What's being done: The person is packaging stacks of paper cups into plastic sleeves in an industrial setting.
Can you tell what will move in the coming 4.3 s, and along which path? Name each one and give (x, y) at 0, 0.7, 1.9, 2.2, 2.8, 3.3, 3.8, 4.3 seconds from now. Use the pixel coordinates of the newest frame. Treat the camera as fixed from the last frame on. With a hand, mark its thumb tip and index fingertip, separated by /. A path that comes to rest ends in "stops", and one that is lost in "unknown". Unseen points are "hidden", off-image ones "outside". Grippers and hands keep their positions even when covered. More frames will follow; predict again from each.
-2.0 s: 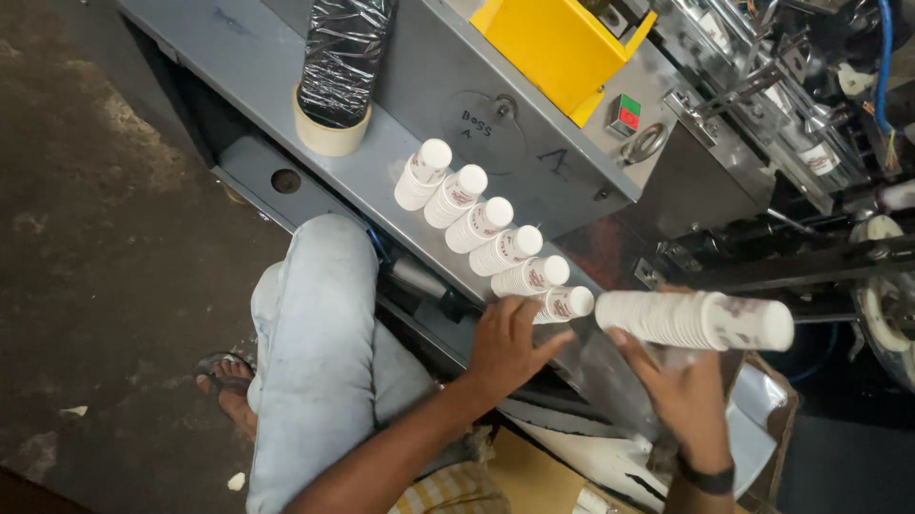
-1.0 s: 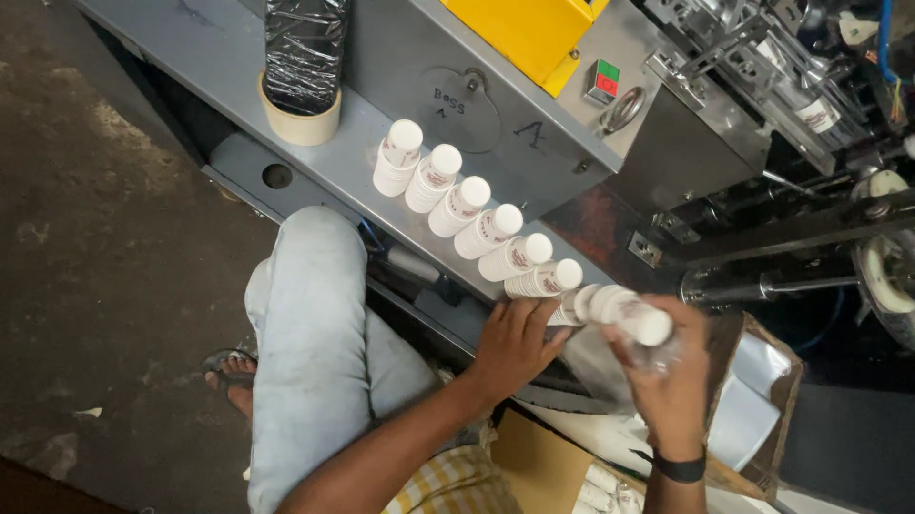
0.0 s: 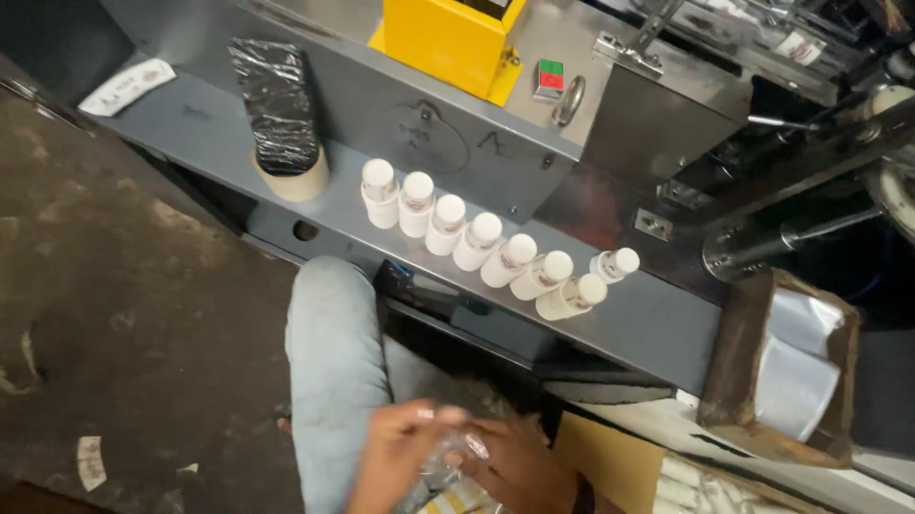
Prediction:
stack of white paper cups: (570, 297) (570, 297) (582, 410) (508, 425) hidden hidden hidden hidden
clear plastic sleeve: (450, 460) (433, 378) (590, 410) (513, 417) hidden hidden hidden hidden
clear plastic sleeve: hidden hidden hidden hidden (522, 390) (476, 367) (454, 385) (539, 284)
clear plastic sleeve: (582, 364) (429, 471) (486, 468) (559, 413) (592, 414) (508, 458) (514, 435) hidden
left hand: (436, 423)/(427, 430) (471, 419)/(455, 402) (522, 415)/(520, 394) (523, 406)/(518, 378) (496, 411)/(507, 380) (492, 453)/(493, 440) (491, 414)/(486, 427) (527, 341)/(540, 316)
right hand: (457, 462)/(459, 431) (488, 450)/(484, 446) (506, 467)/(497, 451) (549, 384)/(527, 368) (559, 435)/(566, 399) (557, 393)/(553, 386) (496, 440)/(494, 433) (573, 306)/(571, 277)

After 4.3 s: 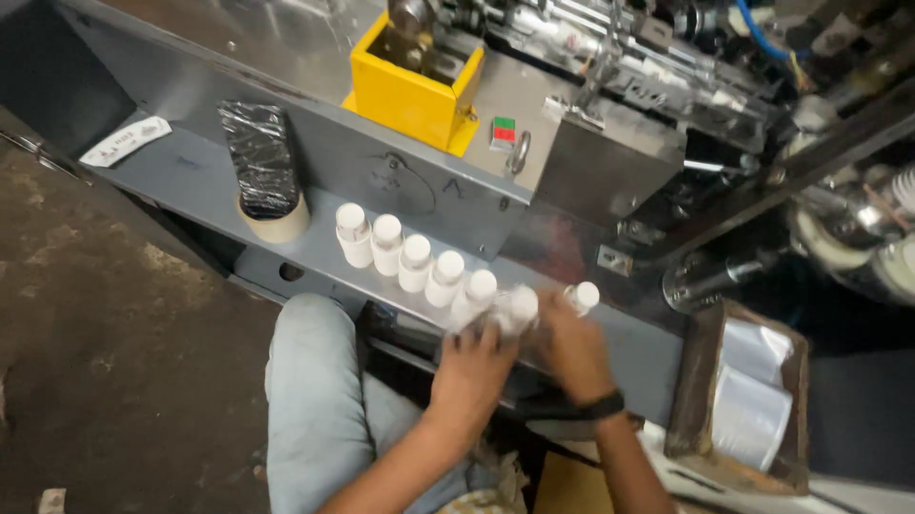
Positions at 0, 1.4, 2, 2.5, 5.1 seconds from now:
clear plastic sleeve: hidden (478, 441) (467, 383) (412, 363) hidden
left hand: (496, 368)/(509, 344) (456, 441)/(462, 422) (457, 460)/(441, 459) (461, 402)/(466, 389) (524, 380)/(525, 303)
right hand: (539, 335)/(537, 307) (466, 475)/(471, 404) (469, 488)/(480, 467) (481, 413)/(488, 406) outside

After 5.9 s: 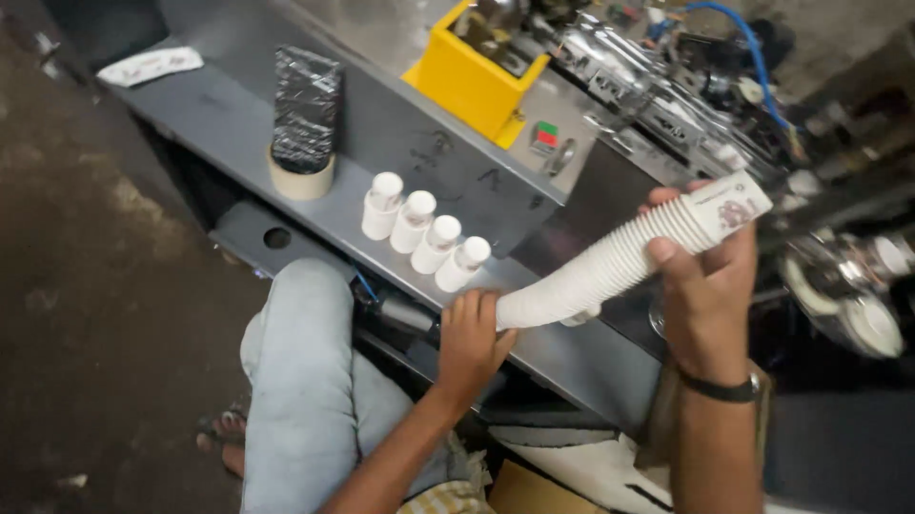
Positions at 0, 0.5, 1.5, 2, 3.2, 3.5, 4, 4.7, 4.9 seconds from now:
long stack of white paper cups: (629, 257) (610, 219) (642, 268) (570, 308) (572, 337) stops
left hand: (518, 331)/(504, 293) (498, 293)/(468, 266) (521, 322)/(494, 290) (539, 345)/(521, 310) (543, 364)/(530, 333) (548, 373)/(540, 351) (551, 386)/(547, 360) (553, 388)/(551, 365) (550, 388)/(542, 373)
right hand: (652, 238)/(692, 193) (502, 278)/(522, 233) (541, 300)/(559, 262) (541, 332)/(566, 282) (586, 298)/(613, 276) (631, 304)/(667, 284) (705, 362)/(710, 353) (723, 422)/(732, 415) (725, 411)/(733, 410)

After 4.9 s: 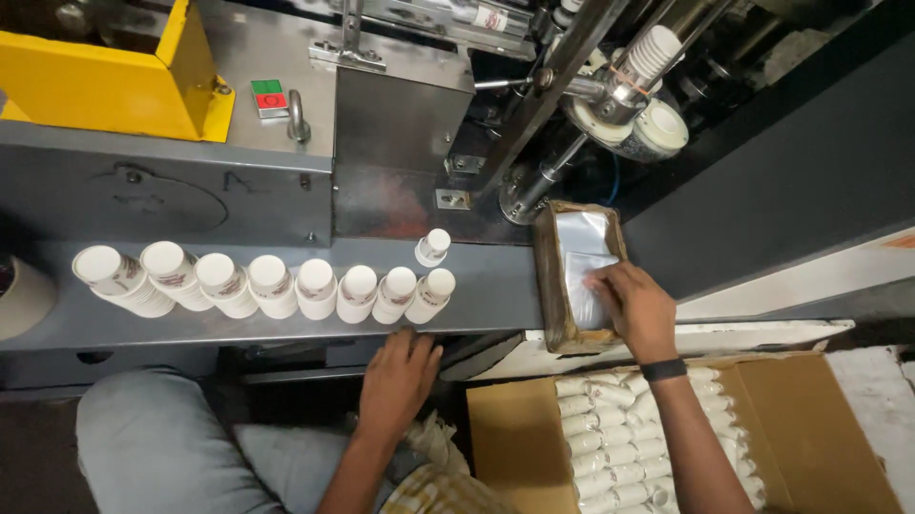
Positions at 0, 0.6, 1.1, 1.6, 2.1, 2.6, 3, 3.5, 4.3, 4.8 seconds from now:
long stack of white paper cups: (430, 296) (430, 296) (430, 296) (430, 296) (430, 296) (430, 296) (430, 296) (430, 296) (445, 306) (426, 296)
bunch of clear plastic sleeves: (588, 288) (571, 316) (434, 402) (352, 443) (363, 465) (410, 420) (420, 416) (424, 430) (484, 331) (489, 362)
clear plastic sleeve: hidden hidden hidden hidden hidden (314, 478) (177, 466) (322, 382) (456, 317) (431, 333)
left hand: (440, 353)/(426, 343) (550, 323)/(556, 323) (410, 418)/(417, 410) (351, 446)/(330, 481) (332, 473)/(322, 508) (302, 478)/(310, 485) outside (334, 450)/(328, 453) (427, 379)/(430, 349) (423, 375)/(432, 343)
right hand: (587, 282)/(594, 275) (560, 313)/(587, 266) (416, 449)/(421, 382) outside/(342, 418) (340, 494)/(333, 467) (397, 459)/(359, 447) (407, 421)/(394, 404) (397, 493)/(384, 468) (495, 341)/(481, 315) (487, 333)/(467, 311)

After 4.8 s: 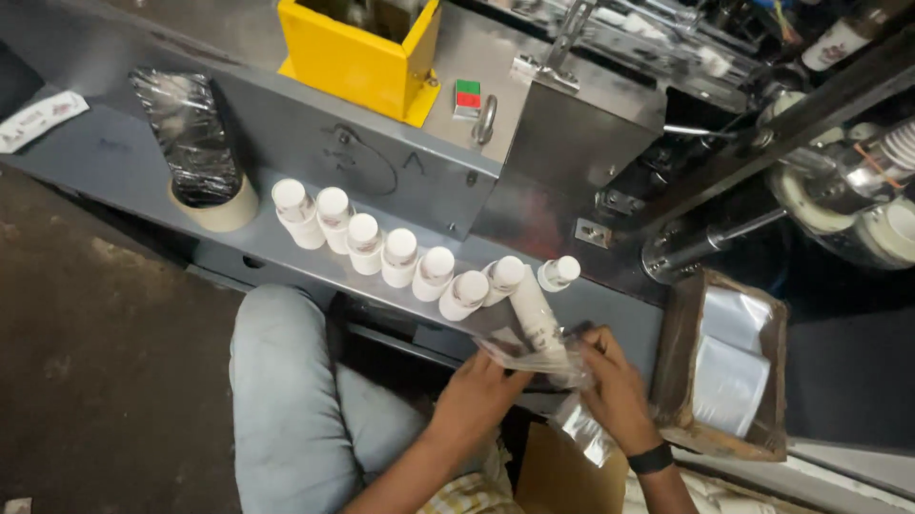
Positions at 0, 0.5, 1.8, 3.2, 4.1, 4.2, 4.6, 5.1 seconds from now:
long stack of white paper cups: (536, 317) (553, 348) (466, 435) hidden hidden hidden hidden hidden
stack of white paper cups: (499, 280) (499, 280) (499, 280) (499, 280) (502, 277) (512, 279) (508, 310) (482, 370)
bunch of clear plastic sleeves: (579, 407) (590, 400) (518, 453) (470, 492) (538, 274) (545, 301) (537, 328) (451, 492)
clear plastic sleeve: (529, 354) (513, 374) (467, 435) hidden hidden hidden hidden hidden
clear plastic sleeve: hidden hidden hidden (348, 419) (458, 223) (459, 230) (531, 261) (496, 340)
left hand: (508, 390)/(527, 364) (548, 364)/(543, 310) (484, 432)/(483, 390) (425, 490)/(406, 495) (521, 329)/(530, 300) (516, 327)/(518, 306) (481, 368)/(497, 333) (466, 436)/(460, 404)
right hand: (585, 377)/(573, 347) (580, 383)/(576, 346) (510, 472)/(494, 410) (477, 436)/(465, 419) (526, 272)/(521, 239) (536, 276)/(511, 261) (535, 336)/(536, 320) (437, 489)/(435, 473)

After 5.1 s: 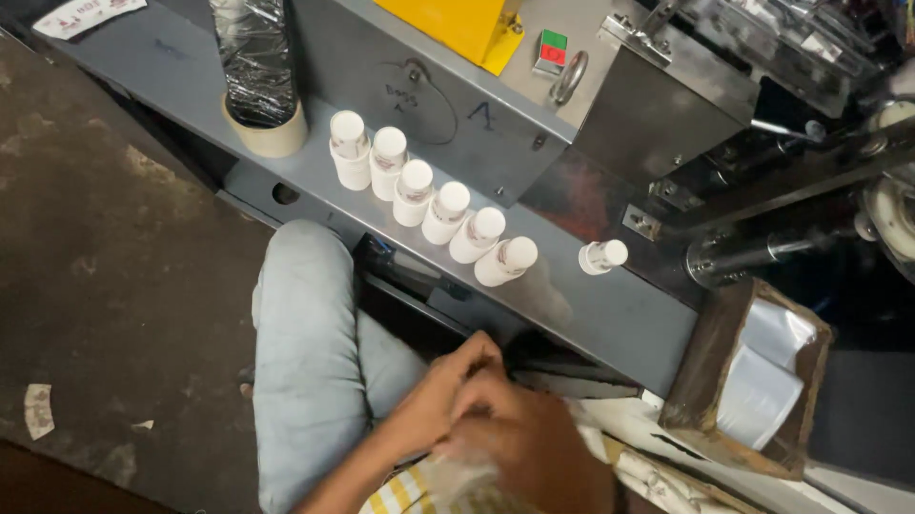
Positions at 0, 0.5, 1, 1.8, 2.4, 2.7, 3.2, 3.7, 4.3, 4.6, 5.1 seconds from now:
stack of white paper cups: (506, 261) (506, 261) (506, 261) (506, 261) (506, 261) (516, 257) (519, 390) (426, 421) hidden hidden hidden
stack of white paper cups: (517, 344) (476, 420) hidden hidden hidden hidden hidden hidden hidden hidden hidden
bunch of clear plastic sleeves: (472, 457) (551, 393) (576, 401) (545, 405) (468, 405) (574, 287) (430, 471) (531, 416) (491, 429) (515, 411) (407, 437)
clear plastic sleeve: (536, 315) (477, 413) hidden hidden hidden hidden hidden hidden hidden hidden hidden
clear plastic sleeve: hidden hidden hidden (397, 309) (380, 361) (468, 203) (516, 398) (424, 430) hidden hidden hidden
clear plastic sleeve: hidden hidden hidden hidden hidden hidden hidden hidden hidden (409, 415) (368, 376)
right hand: (457, 451)/(458, 435) (520, 385)/(521, 356) (555, 446)/(562, 351) (518, 392)/(517, 384) (459, 410)/(464, 405) (556, 280)/(556, 261) (424, 456)/(415, 445) (485, 401)/(498, 371) (473, 464)/(488, 388) (483, 412)/(492, 400) (374, 463)/(385, 387)

